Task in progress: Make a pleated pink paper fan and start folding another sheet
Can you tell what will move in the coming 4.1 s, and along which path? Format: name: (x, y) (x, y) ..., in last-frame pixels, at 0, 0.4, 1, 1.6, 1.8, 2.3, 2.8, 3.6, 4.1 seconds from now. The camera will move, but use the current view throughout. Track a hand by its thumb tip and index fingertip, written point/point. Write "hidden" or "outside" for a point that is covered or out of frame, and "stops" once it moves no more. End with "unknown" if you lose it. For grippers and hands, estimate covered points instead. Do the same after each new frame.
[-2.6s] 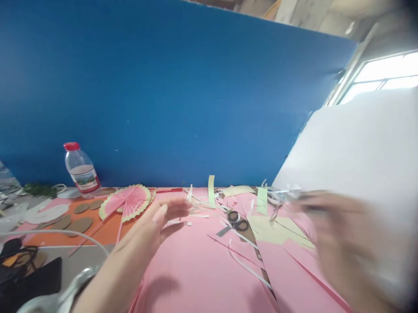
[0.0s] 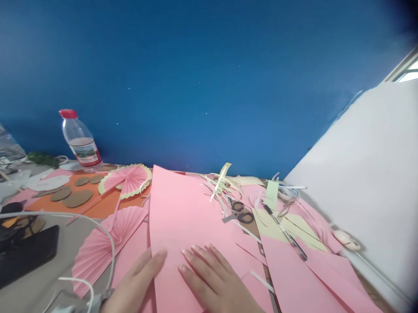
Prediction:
pink paper sheet: (189, 230) (185, 235) (190, 239) (193, 234) (193, 236) (195, 243) (191, 233) (183, 253) (205, 230)
left hand: (170, 244)/(175, 242) (161, 242)/(165, 234) (147, 239)/(155, 227) (158, 237)/(157, 223) (161, 236)/(160, 222) (160, 236)/(157, 221) (152, 230)/(153, 223) (176, 272)/(177, 264) unknown
right hand: (192, 300)/(181, 266) (230, 264)/(227, 276) (249, 232)/(242, 222) (237, 229)/(232, 221) unknown

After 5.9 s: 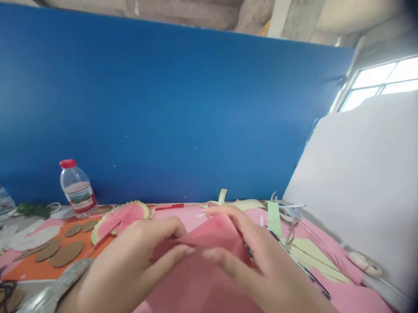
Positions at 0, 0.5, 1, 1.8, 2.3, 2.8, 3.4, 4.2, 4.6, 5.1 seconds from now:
pink paper sheet: (202, 265) (202, 247) (212, 243) (217, 250) (203, 280) (222, 294) (238, 303) (243, 295) (251, 276) (250, 278)
left hand: (187, 245)/(175, 256) (207, 255)/(199, 228) (203, 235)/(210, 238) (199, 240)/(213, 254) (198, 231)/(188, 252) (213, 257)/(201, 282) (230, 271)/(223, 297) (226, 254)/(203, 283) (216, 250)/(208, 270) (217, 247)/(212, 268)
right hand: (211, 242)/(204, 216) (220, 248)/(220, 263) (228, 244)/(220, 244) (220, 253)/(220, 244) (219, 245)/(231, 266) (224, 243)/(223, 254) (235, 240)/(234, 259) (243, 221)/(241, 230) (281, 198)/(272, 205) (281, 196)/(276, 203)

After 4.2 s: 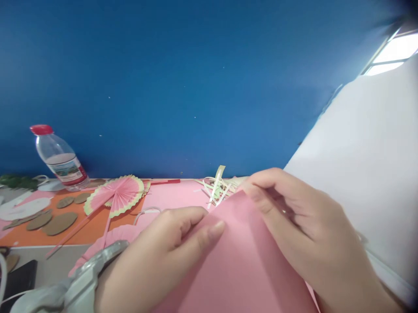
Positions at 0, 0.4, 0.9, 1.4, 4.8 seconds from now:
pink paper sheet: (242, 265) (253, 247) (252, 249) (255, 251) (196, 206)
left hand: (223, 224)/(195, 252) (212, 219)/(202, 239) (213, 217)/(206, 237) (214, 216)/(203, 244) (147, 166)/(142, 179)
right hand: (248, 188)/(244, 199) (303, 159)/(287, 169) (304, 157)/(290, 168) (303, 157)/(287, 173) (251, 175)/(240, 178)

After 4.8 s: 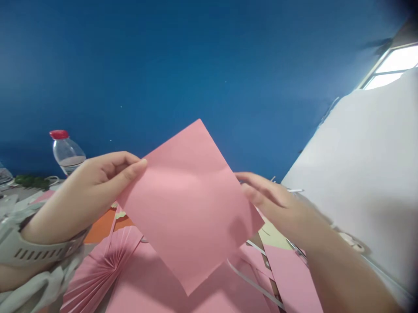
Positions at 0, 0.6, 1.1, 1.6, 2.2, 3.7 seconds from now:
pink paper sheet: (191, 204) (203, 261) (204, 258) (222, 263) (194, 246) (161, 234)
left hand: (148, 166)/(143, 178) (178, 213)/(174, 227) (168, 213)/(170, 227) unknown
right hand: (242, 177)/(235, 181) (216, 217)/(212, 235) (222, 220)/(224, 237) (238, 214)/(232, 231) (208, 202)/(205, 214) (214, 192)/(209, 179)

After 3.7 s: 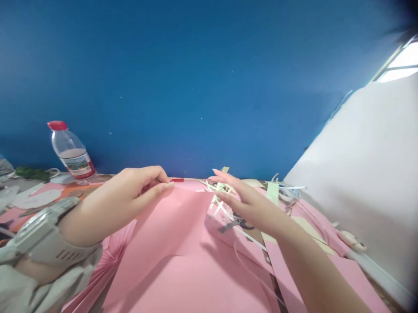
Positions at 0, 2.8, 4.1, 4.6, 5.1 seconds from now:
pink paper sheet: (167, 230) (186, 255) (164, 258) (174, 232) (182, 210)
left hand: (173, 180)/(165, 192) (186, 211)/(182, 228) unknown
right hand: (220, 187)/(214, 174) (222, 214)/(213, 230) (219, 195)/(213, 202) (230, 186)/(227, 195) (233, 205)/(224, 204)

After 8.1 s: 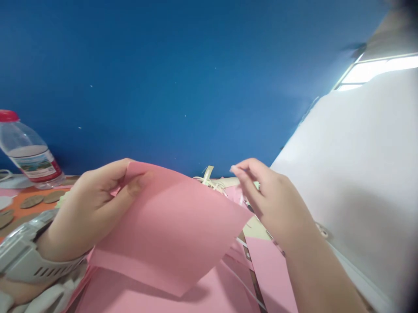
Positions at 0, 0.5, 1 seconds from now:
right hand: (240, 167)/(231, 162) (221, 192)/(229, 216) (220, 189)/(227, 211)

